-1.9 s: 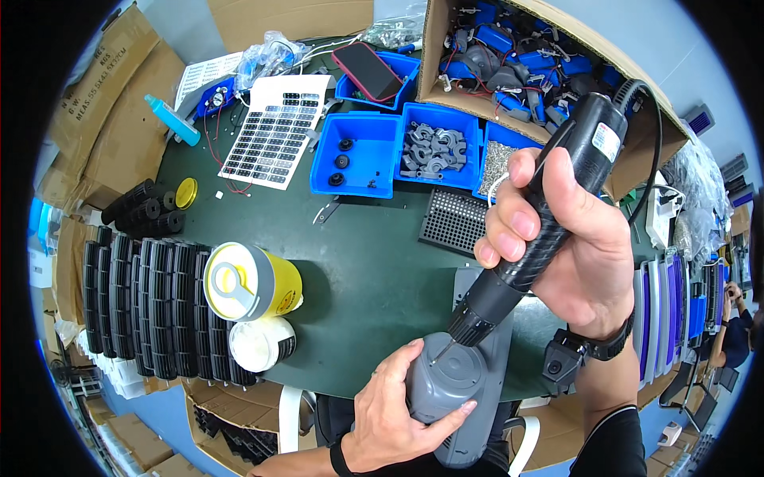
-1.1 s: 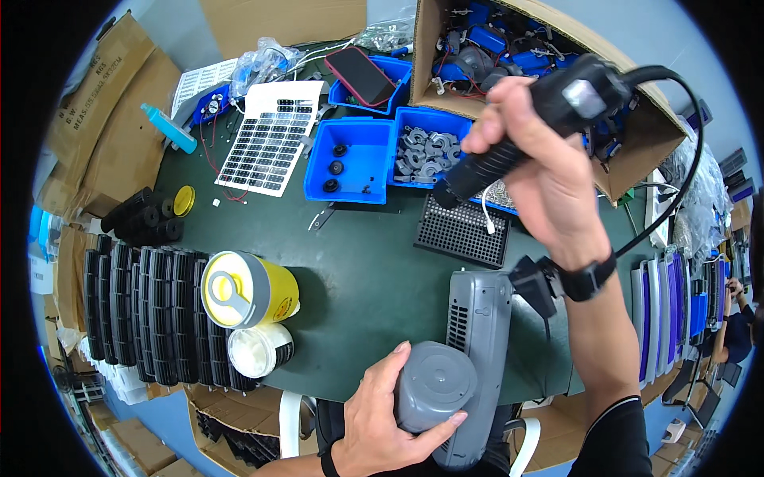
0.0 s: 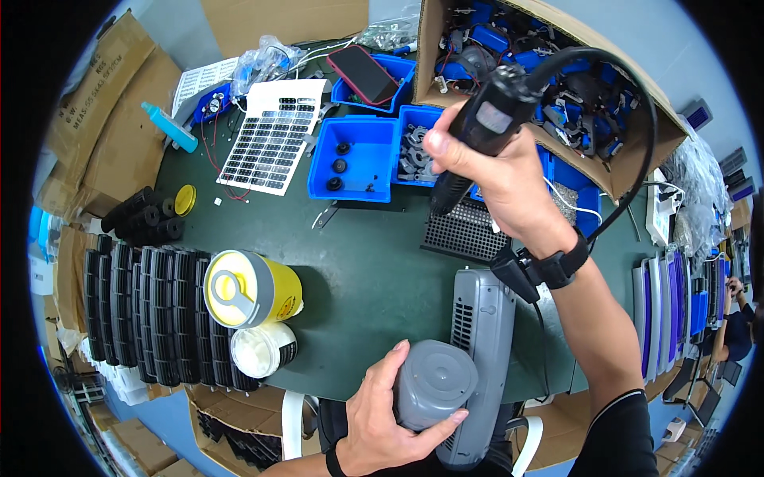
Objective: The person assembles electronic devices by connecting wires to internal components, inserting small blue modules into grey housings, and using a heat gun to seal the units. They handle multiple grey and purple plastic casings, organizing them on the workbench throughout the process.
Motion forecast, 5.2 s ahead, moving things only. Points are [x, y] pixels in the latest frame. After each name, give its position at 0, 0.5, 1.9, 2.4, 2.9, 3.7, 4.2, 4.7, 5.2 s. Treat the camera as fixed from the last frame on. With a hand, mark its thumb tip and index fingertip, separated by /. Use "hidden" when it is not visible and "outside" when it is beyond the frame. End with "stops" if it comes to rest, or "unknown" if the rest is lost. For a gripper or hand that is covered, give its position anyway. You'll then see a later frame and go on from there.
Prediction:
black electric screwdriver: [480, 141] [570, 235] [631, 172] [507, 144] [491, 139] [588, 173] [582, 250] [565, 277] [615, 266]
assembled grey tower fan housing: [434, 385] [430, 386] [205, 310] [276, 165] stops
open grey fan housing with wires: [487, 358] [487, 358] [487, 358] [487, 358] [480, 368] [433, 371] stops
left hand: [461, 413]/[407, 343] [453, 409]/[394, 343] outside/[60, 200] [278, 138]/[145, 124] [501, 343]/[448, 276] [473, 327]/[426, 258] stops
right hand: [425, 138]/[439, 142] [617, 143]/[556, 166] [643, 133]/[619, 128] [469, 129]/[465, 126] [443, 131]/[450, 135] [506, 179]/[506, 134] [529, 278]/[533, 206] [458, 335]/[502, 252] [541, 341]/[552, 215]

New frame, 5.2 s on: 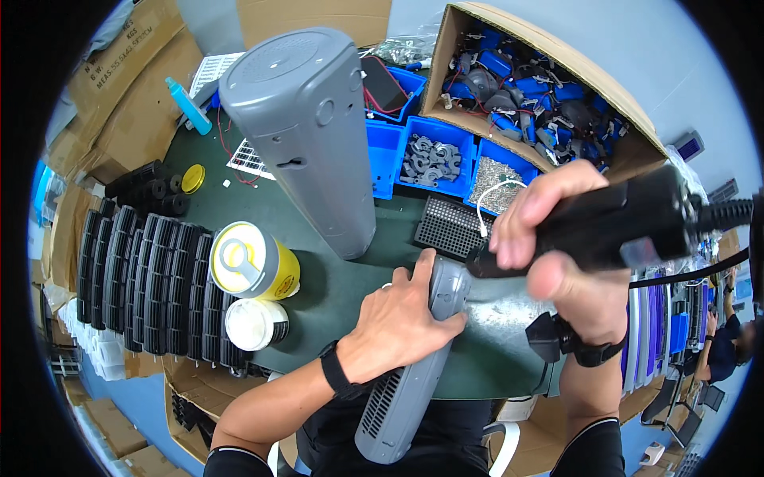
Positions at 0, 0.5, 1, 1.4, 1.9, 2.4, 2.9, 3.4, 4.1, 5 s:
black electric screwdriver: [579, 233] [565, 195] [552, 191] [562, 218] [577, 236] [585, 239] [583, 251] [548, 250] [549, 238] [588, 231]
open grey fan housing with wires: [418, 361] [453, 360] [454, 365] [443, 375] [436, 377] [434, 379] [437, 378] [437, 382] [435, 388] [433, 381]
black perforated screw tray: [454, 228] [454, 228] [454, 228] [473, 244] [482, 248] stops
left hand: [456, 319]/[422, 250] [454, 405]/[439, 313] [464, 397]/[436, 322] [454, 407]/[422, 340] [450, 406]/[417, 341] [451, 409]/[412, 341] [455, 407]/[413, 337] [459, 410]/[417, 339] [457, 405]/[417, 342] [446, 409]/[415, 341]
right hand: [522, 282]/[531, 199] [533, 180]/[538, 172] [511, 181]/[523, 180] [519, 210]/[535, 206] [542, 214]/[558, 215] [560, 223]/[569, 214] [658, 189]/[597, 182] [615, 177]/[549, 185] [600, 163]/[510, 211] [585, 203]/[574, 207]

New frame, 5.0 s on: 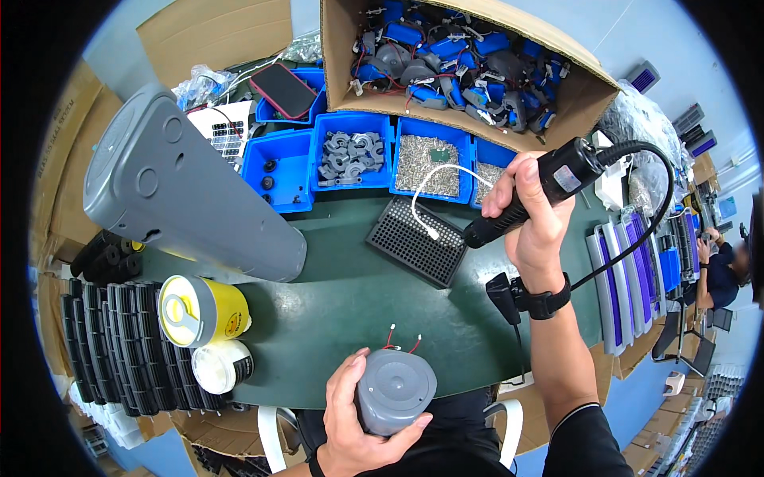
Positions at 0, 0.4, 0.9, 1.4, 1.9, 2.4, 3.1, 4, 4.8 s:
black electric screwdriver: [534, 193] [525, 198] [563, 233] [522, 259] [518, 275] [557, 277] [556, 246] [563, 263] [563, 263]
open grey fan housing with wires: [395, 391] [395, 391] [396, 391] [395, 393] [392, 394] [328, 455] [372, 457] [315, 471] [395, 399]
black perforated screw tray: [417, 241] [417, 241] [417, 241] [417, 241] [417, 241] [417, 241] [417, 241] [436, 287] [423, 226]
left hand: [421, 414]/[360, 358] [422, 417]/[355, 356] [423, 412]/[360, 357] [421, 411]/[356, 354] [423, 410]/[361, 357] [318, 471]/[208, 337] outside/[165, 378] outside/[160, 394] [296, 429]/[218, 360]
right hand: [521, 161]/[511, 168] [496, 177]/[497, 177] [640, 153]/[565, 166] [580, 153]/[497, 201] [569, 207]/[470, 265] [575, 236]/[561, 223] [543, 276]/[561, 239] [473, 293]/[470, 288] [571, 265]/[586, 259]

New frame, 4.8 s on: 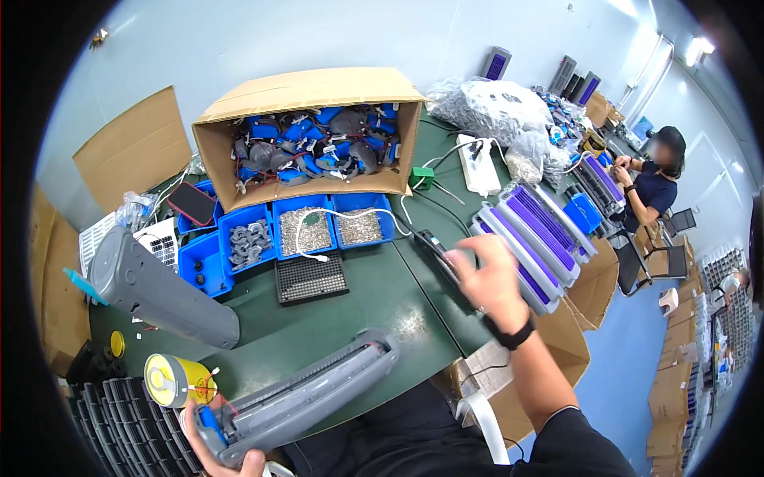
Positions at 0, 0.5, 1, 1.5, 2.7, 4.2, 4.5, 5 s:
open grey fan housing with wires: [304, 396] [381, 350] [351, 343] stops
grey panel with purple grille: [529, 238] [538, 234] [388, 412] [405, 338] [436, 313] [404, 338] [398, 342] [406, 360]
left hand: [255, 444]/[191, 402] [328, 402]/[285, 361] [354, 415]/[345, 388] [347, 390]/[383, 381] [351, 373]/[353, 367] [350, 390]/[355, 387] [353, 393]/[353, 395] [354, 391]/[355, 394]
right hand: [448, 259]/[460, 248] [544, 259]/[545, 245] [459, 381]/[447, 364] [397, 429]/[361, 338] [395, 381]/[400, 297] [378, 422]/[375, 317] [376, 427]/[373, 321] [376, 440]/[368, 333]

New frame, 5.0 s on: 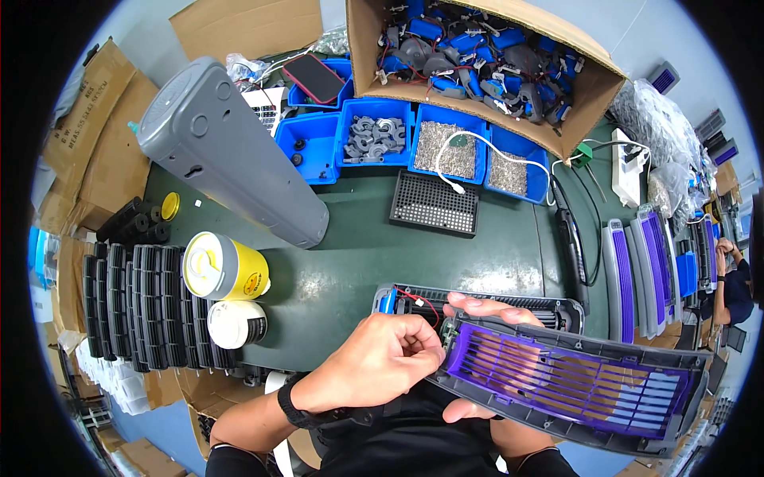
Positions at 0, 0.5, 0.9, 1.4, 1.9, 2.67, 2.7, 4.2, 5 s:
grey panel with purple grille: [571, 382] [569, 367] [570, 359] [571, 364] [572, 353] [573, 340] [573, 340] [574, 329] [566, 360]
left hand: [440, 357]/[436, 360] [439, 343]/[438, 330] [444, 344]/[436, 320] [411, 334]/[413, 316] [431, 321]/[430, 311] [431, 326]/[434, 322] [431, 325]/[434, 322] [426, 325]/[431, 321] [419, 306]/[426, 298]
right hand: [445, 429]/[507, 310] [462, 428]/[522, 301] [461, 415]/[526, 298] [447, 408]/[520, 299] [453, 405]/[517, 295] [462, 413]/[515, 284] [461, 414]/[514, 285] [455, 407]/[493, 284] [433, 377]/[514, 278]

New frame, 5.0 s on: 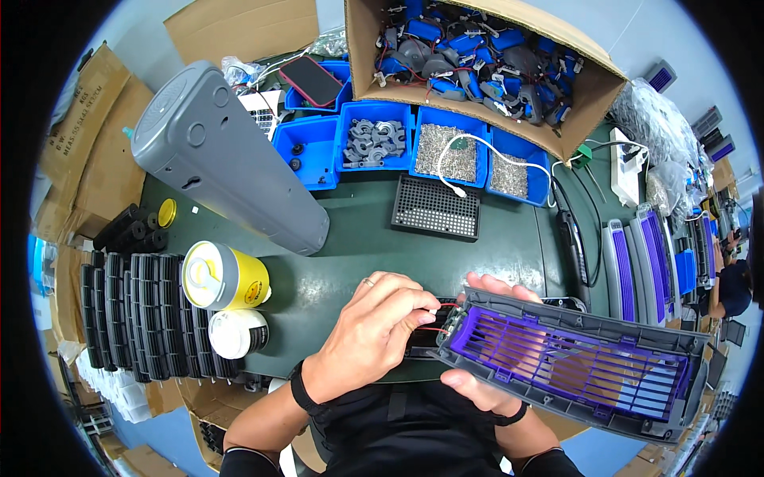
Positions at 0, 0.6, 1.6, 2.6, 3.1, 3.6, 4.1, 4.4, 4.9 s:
open grey fan housing with wires: [460, 312] [460, 312] [460, 312] [445, 270] [445, 263] stops
grey panel with purple grille: [571, 364] [541, 388] [537, 389] [436, 325] [437, 307] [440, 297] stops
white charging cable: [477, 138] [477, 138] [477, 138] [477, 138] [481, 131] [564, 238] [559, 237] stops
left hand: [423, 313]/[431, 304] [423, 318]/[428, 317] [502, 447]/[515, 378] [445, 341]/[453, 318] [455, 327]/[457, 304] [461, 316]/[456, 289] [465, 315]/[460, 285] stops
right hand: [439, 384]/[518, 284] [422, 396]/[516, 304] [492, 346]/[501, 306] [513, 230]/[514, 213] [450, 183]/[460, 181] [549, 303]/[554, 293] [544, 303]/[549, 295] [544, 299]/[549, 291] [547, 300]/[552, 299]

